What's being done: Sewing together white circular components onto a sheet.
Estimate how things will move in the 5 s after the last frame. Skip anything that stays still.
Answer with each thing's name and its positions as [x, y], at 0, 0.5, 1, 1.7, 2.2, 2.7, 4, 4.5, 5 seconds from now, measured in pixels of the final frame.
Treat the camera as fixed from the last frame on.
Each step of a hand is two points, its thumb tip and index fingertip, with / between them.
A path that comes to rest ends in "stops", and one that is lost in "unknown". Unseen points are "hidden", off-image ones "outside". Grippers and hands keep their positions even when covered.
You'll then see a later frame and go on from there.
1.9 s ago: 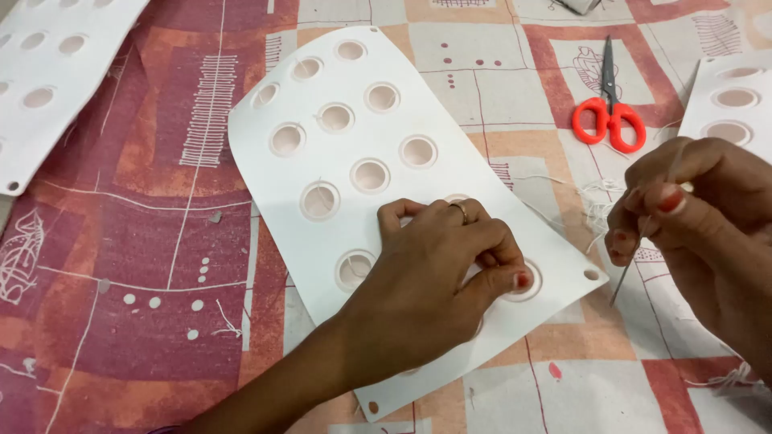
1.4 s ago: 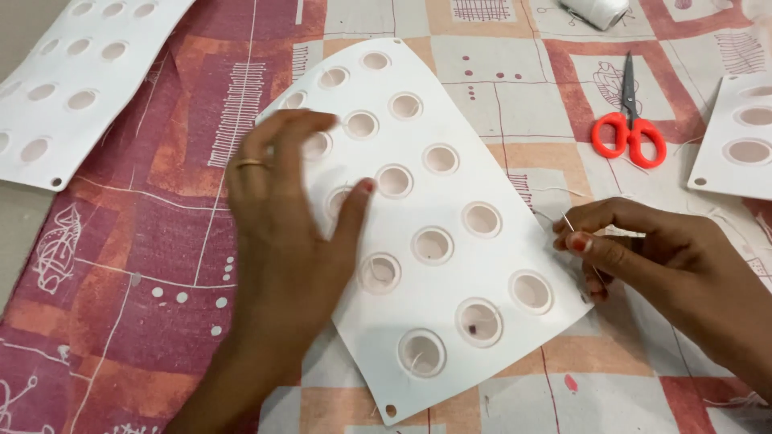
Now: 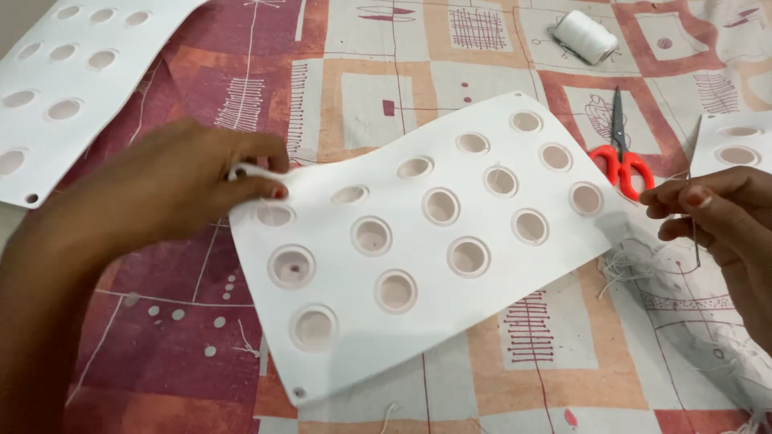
white silicone mold with round cavities: [440, 206] [419, 196] [419, 196] [419, 196] [407, 180] [400, 169] [397, 163] stops
long metal needle: [694, 227] [654, 220] [600, 259] hidden hidden hidden hidden hidden hidden
short white thread piece: hidden hidden hidden hidden hidden hidden [569, 316] [558, 300] [547, 283]
bunch of cut white threads: [627, 263] [627, 263] [627, 263] [627, 263] [627, 263] [627, 263] [630, 288] stops
left hand: [274, 197]/[272, 186] [503, 207]/[501, 211] [548, 316]/[548, 321] [488, 226]/[517, 231] [505, 297]/[522, 284] [474, 265]/[489, 248] [489, 263]/[494, 257] [493, 273]/[501, 267] [497, 277]/[509, 276]
right hand: [701, 188]/[675, 200] [697, 210]/[691, 232] [626, 252]/[606, 253] [678, 186]/[655, 181] [631, 227]/[620, 163] [649, 311]/[613, 271] [623, 295]/[601, 278] [550, 323]/[531, 295] [570, 290]/[556, 254]

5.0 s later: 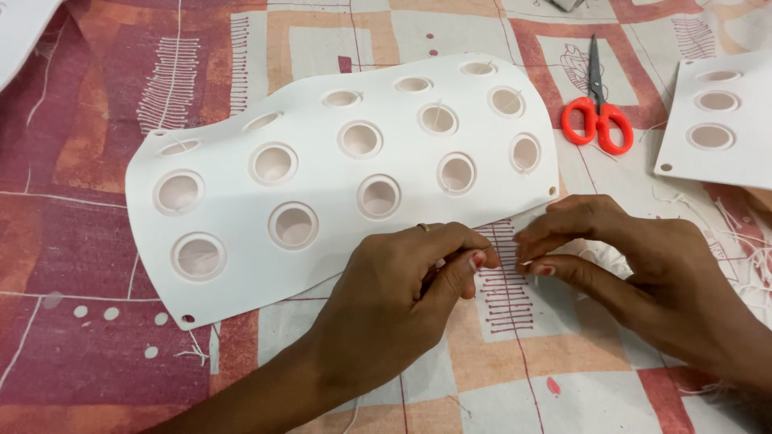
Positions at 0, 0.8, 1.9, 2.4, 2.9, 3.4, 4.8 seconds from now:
long metal needle: hidden hidden hidden hidden hidden [473, 238] [498, 259]
short white thread piece: [526, 264] hidden hidden hidden hidden [528, 248] [522, 260]
left hand: [475, 264]/[487, 261] [468, 258]/[487, 268] [485, 261]/[498, 266] [480, 262]/[496, 271] [479, 272]/[499, 282] [484, 247]/[502, 226] [498, 270]/[495, 268]
right hand: [549, 271]/[535, 233] [653, 203]/[629, 242] [523, 276]/[517, 272] [535, 249]/[536, 267] [547, 243]/[540, 265] [546, 253]/[531, 235] [539, 244]/[520, 264]

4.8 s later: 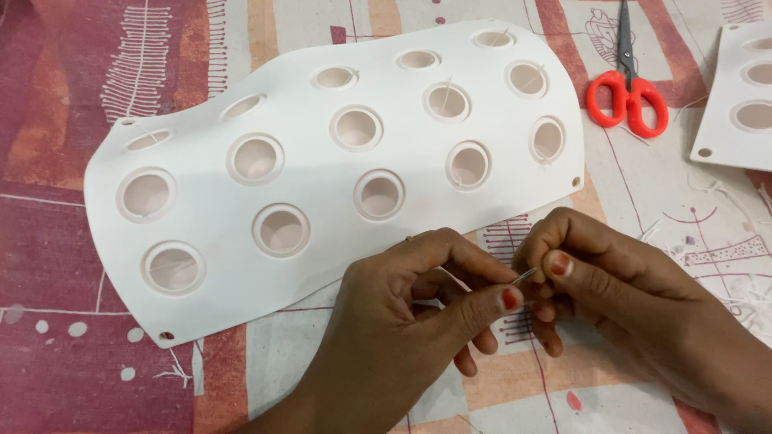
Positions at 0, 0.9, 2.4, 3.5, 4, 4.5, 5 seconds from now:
long metal needle: [511, 285] [514, 291] [517, 299] [520, 299] [517, 298] stops
short white thread piece: [536, 272] [542, 273] [543, 283] [545, 283] [545, 283] [545, 281] [531, 293]
left hand: [512, 300]/[507, 293] [514, 305]/[517, 298] [516, 316]/[514, 305] [515, 316]/[515, 301] [514, 314]/[511, 303] [515, 314]/[514, 303] [516, 318]/[510, 310]
right hand: [558, 259]/[535, 280] [562, 271]/[542, 267] [548, 280]/[532, 289] [551, 277]/[534, 283] [550, 275]/[534, 279] [551, 281]/[538, 277] [559, 302]/[542, 290]

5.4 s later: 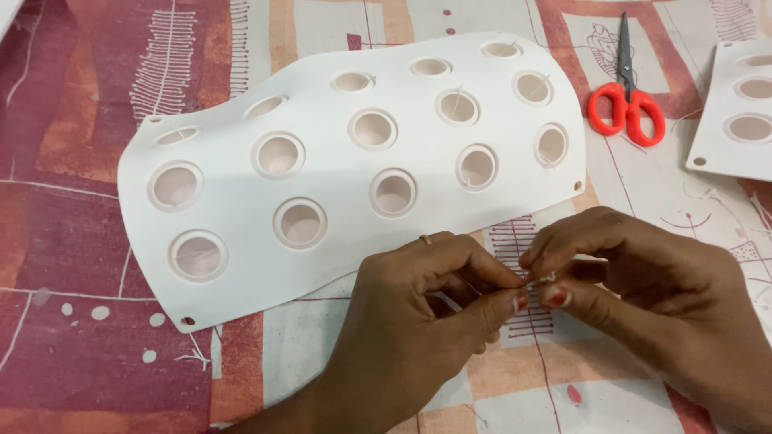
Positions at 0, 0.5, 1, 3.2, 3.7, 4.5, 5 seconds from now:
white silicone mold with round cavities: [373, 133] [373, 133] [378, 134] [459, 145] [453, 151] [453, 148] [455, 160]
long metal needle: [519, 289] [567, 268] [602, 212] hidden hidden [503, 236] [480, 235]
short white thread piece: [546, 278] [657, 233] hidden hidden hidden [547, 294] hidden
left hand: [521, 305]/[520, 295] [533, 307]/[522, 269] [401, 260]/[433, 188] [422, 173]/[433, 156] [430, 185]/[437, 159] [449, 192]/[441, 139] [454, 208]/[448, 149]
right hand: [557, 294]/[543, 273] [637, 245]/[630, 245] [725, 198]/[696, 214] unknown

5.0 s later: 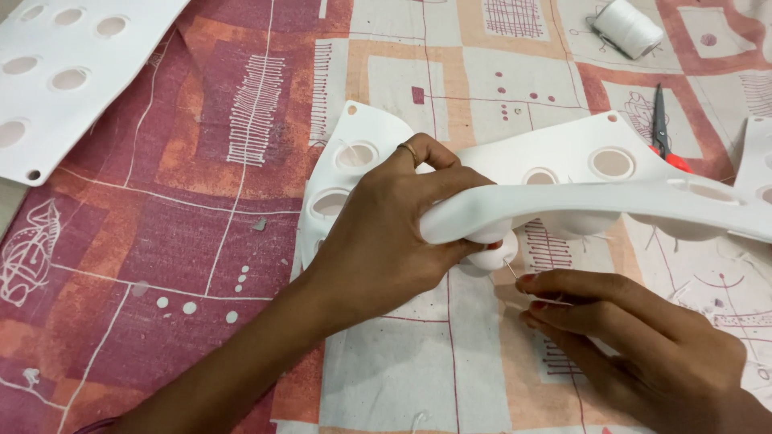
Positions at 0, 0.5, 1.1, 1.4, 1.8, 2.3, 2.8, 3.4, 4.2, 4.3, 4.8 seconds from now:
white silicone mold with round cavities: [495, 205] [523, 227] [496, 229] stops
long metal needle: [516, 276] [506, 250] [490, 212] [512, 233] [534, 239] [509, 242] [592, 224] [629, 216] [622, 222] [622, 222] [636, 236]
left hand: [495, 250]/[492, 197] [519, 343]/[506, 234] [480, 223]/[488, 192] [508, 240]/[515, 210] [537, 237]/[534, 213] [534, 280]/[531, 201] [518, 275]/[521, 204] [499, 226]/[504, 219] [503, 216]/[495, 213] [502, 215]/[495, 214] [555, 265]/[545, 217]
right hand: [540, 325]/[545, 304] [537, 358]/[537, 302] [616, 413]/[612, 365] [536, 381]/[521, 284] [553, 299]/[551, 217] [554, 264]/[535, 242] [621, 230]/[597, 219] [656, 217]/[630, 211] [647, 226]/[622, 217] [649, 227]/[624, 217] [677, 238]/[651, 231]

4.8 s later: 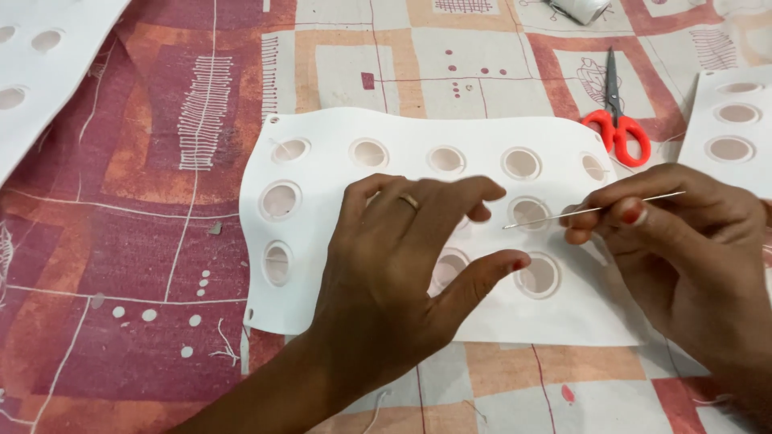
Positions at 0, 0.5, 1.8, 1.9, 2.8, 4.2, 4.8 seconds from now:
white silicone mold with round cavities: [446, 217] [446, 217] [432, 198] stops
long metal needle: [594, 210] [530, 260] [457, 223] [470, 218] [450, 202] [461, 214] [502, 320]
bunch of cut white threads: hidden hidden [651, 256] [651, 256] [670, 232] [669, 247] [561, 278]
left hand: [499, 246]/[484, 198] [507, 267]/[524, 247] [459, 228]/[464, 220] [463, 232]/[464, 218] [444, 212]/[451, 207] [459, 223]/[468, 199] [542, 340]/[524, 297]
right hand: [632, 209]/[607, 203] [583, 234]/[569, 226] [627, 223]/[608, 182] [599, 217]/[576, 171] [676, 258]/[660, 229] [674, 250]/[662, 234] [581, 288]/[565, 263]

